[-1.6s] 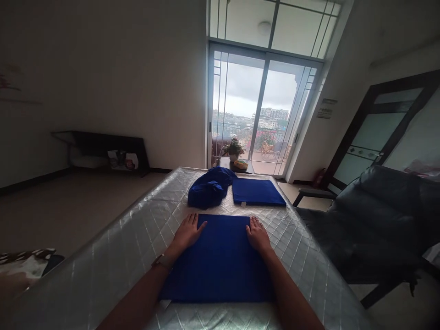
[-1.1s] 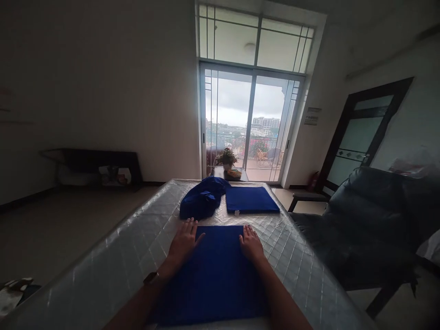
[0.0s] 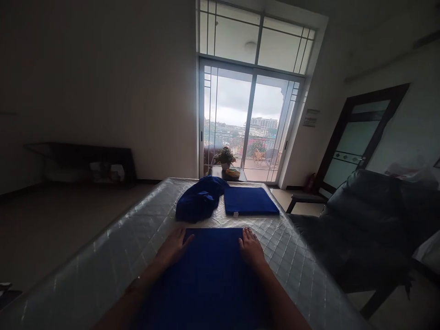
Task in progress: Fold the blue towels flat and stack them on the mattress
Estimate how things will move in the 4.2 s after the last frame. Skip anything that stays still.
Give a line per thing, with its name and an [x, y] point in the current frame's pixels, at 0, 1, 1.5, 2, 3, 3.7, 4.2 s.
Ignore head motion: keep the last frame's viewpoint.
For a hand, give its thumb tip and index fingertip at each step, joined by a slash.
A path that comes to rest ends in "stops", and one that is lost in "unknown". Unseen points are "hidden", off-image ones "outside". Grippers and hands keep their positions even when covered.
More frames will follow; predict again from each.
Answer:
left hand: [192, 236]/[185, 228] [232, 241]/[232, 231] [221, 241]/[215, 230] [196, 240]/[185, 230] [191, 266]/[185, 247] [214, 279]/[211, 254] [215, 300]/[217, 268]
right hand: [240, 239]/[243, 229] [240, 238]/[243, 228] [241, 238]/[243, 228] [241, 240]/[243, 230] [239, 245]/[245, 234] [242, 289]/[248, 267] [243, 292]/[247, 269]

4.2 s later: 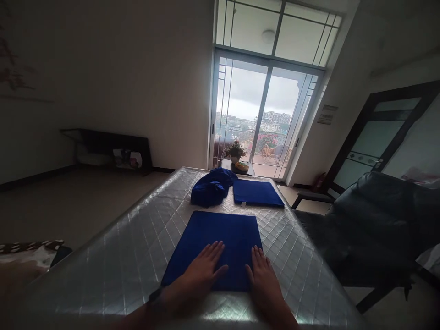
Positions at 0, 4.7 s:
blue towel: [219, 246] [255, 193]
right hand: [247, 266]/[252, 250] [282, 199]/[279, 198]

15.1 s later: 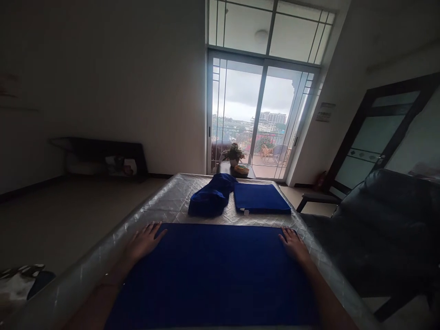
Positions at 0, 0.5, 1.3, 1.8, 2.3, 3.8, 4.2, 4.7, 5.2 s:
right hand: [280, 237]/[283, 227] [270, 235]/[269, 227] [269, 238]/[272, 228] [282, 236]/[286, 228] [271, 239]/[274, 229] [231, 238]/[233, 227] [244, 238]/[248, 227] [279, 237]/[283, 228] [278, 236]/[282, 227]

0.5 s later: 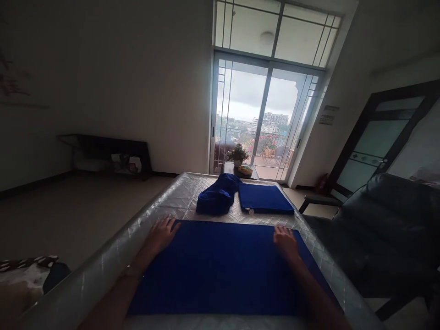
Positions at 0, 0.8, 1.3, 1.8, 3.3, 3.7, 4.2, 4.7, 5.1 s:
left hand: [181, 225]/[177, 218] [179, 228]/[176, 219] [174, 232]/[174, 221] [233, 236]/[230, 224] [179, 226]/[173, 217] [179, 226]/[174, 217] [176, 227]/[172, 218] [186, 224]/[185, 215] [237, 235]/[233, 224]
right hand: [274, 234]/[274, 226] [274, 236]/[276, 227] [286, 235]/[289, 228] [275, 237]/[278, 228] [238, 235]/[239, 225] [250, 235]/[253, 225] [282, 236]/[286, 227] stops

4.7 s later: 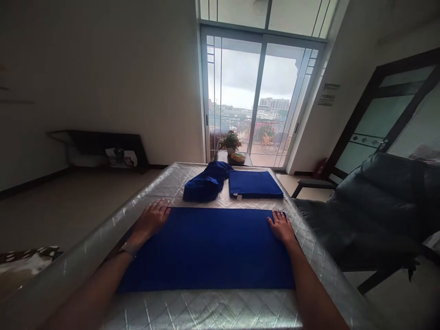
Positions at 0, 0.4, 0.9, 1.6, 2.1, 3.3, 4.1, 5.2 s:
left hand: [172, 211]/[171, 202] [223, 219]/[220, 210] unknown
right hand: [269, 218]/[274, 210] [269, 218]/[274, 210] [269, 218]/[274, 210] [268, 219]/[272, 211] [218, 220]/[224, 210] [271, 217]/[277, 210] unknown

